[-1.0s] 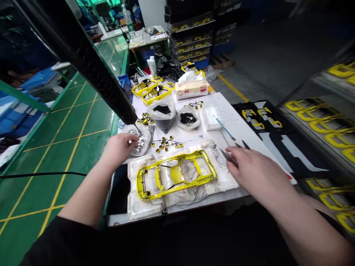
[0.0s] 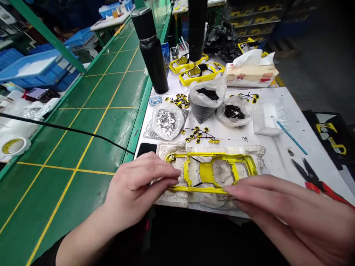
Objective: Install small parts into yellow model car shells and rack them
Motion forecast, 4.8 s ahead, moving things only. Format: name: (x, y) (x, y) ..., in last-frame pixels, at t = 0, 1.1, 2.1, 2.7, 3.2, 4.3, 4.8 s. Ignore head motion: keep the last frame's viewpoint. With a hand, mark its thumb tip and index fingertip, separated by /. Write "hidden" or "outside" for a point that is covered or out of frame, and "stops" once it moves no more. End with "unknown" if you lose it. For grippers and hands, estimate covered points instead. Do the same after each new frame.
metal tweezers: (226, 192) (192, 194) (181, 185) (185, 184) (230, 173) (244, 183) (217, 176)
small silver part: (180, 178) (175, 192) (172, 185) (173, 184) (173, 182) stops
small silver part: hidden hidden hidden hidden hidden (155, 119) (176, 152)
left hand: (175, 179)/(186, 176) (171, 196)/(172, 177) (165, 190)/(168, 187) (165, 189)/(171, 185) (162, 179)/(170, 179) (162, 124)/(160, 124) (174, 154)/(170, 153)
right hand: (236, 205)/(222, 189) (198, 197)/(189, 198) (193, 189)/(190, 195) (196, 187)/(198, 197) (233, 174)/(229, 174) (243, 180)/(233, 176) (221, 177)/(212, 174)

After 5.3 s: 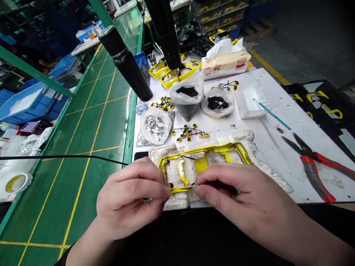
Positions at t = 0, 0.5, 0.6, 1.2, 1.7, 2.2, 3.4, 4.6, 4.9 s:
metal tweezers: (194, 187) (191, 206) (191, 206) (190, 193) (179, 159) (174, 158) (173, 158) (254, 155) (277, 154)
small silver part: (169, 193) (177, 210) (178, 211) (176, 199) (168, 159) stops
left hand: (166, 189)/(172, 197) (175, 211)/(177, 210) (175, 212)/(178, 211) (176, 200)/(177, 188) (154, 168)/(155, 167) (157, 169)/(159, 170) (159, 172)/(165, 165) (152, 166)/(150, 170) (123, 128)/(117, 128)
right hand: (195, 185)/(196, 196) (190, 205)/(194, 208) (189, 204)/(193, 208) (190, 190)/(190, 200) (184, 159)/(187, 165) (178, 159)/(185, 166) (178, 160)/(184, 167) unknown

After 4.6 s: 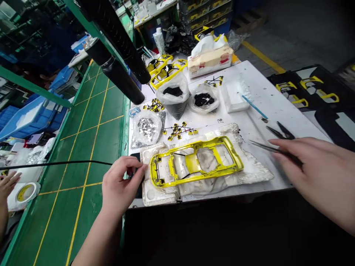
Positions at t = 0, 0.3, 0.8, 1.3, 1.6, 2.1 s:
metal tweezers: (239, 147) (262, 144) (314, 156) hidden hidden hidden
black electric screwdriver: (118, 38) (118, 38) (127, 34) outside (328, 233) (271, 219)
left hand: (143, 165)/(141, 168) (109, 132)/(105, 132) (161, 22)/(158, 43) unknown

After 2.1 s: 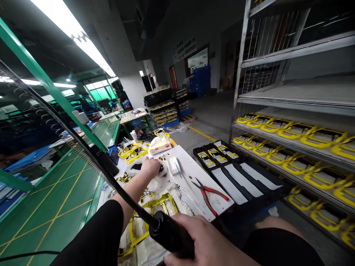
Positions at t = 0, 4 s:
black electric screwdriver: (173, 236) (121, 181)
left hand: (161, 171)/(159, 166) outside/(113, 258)
right hand: (172, 264)/(165, 237) (87, 186)/(89, 197)

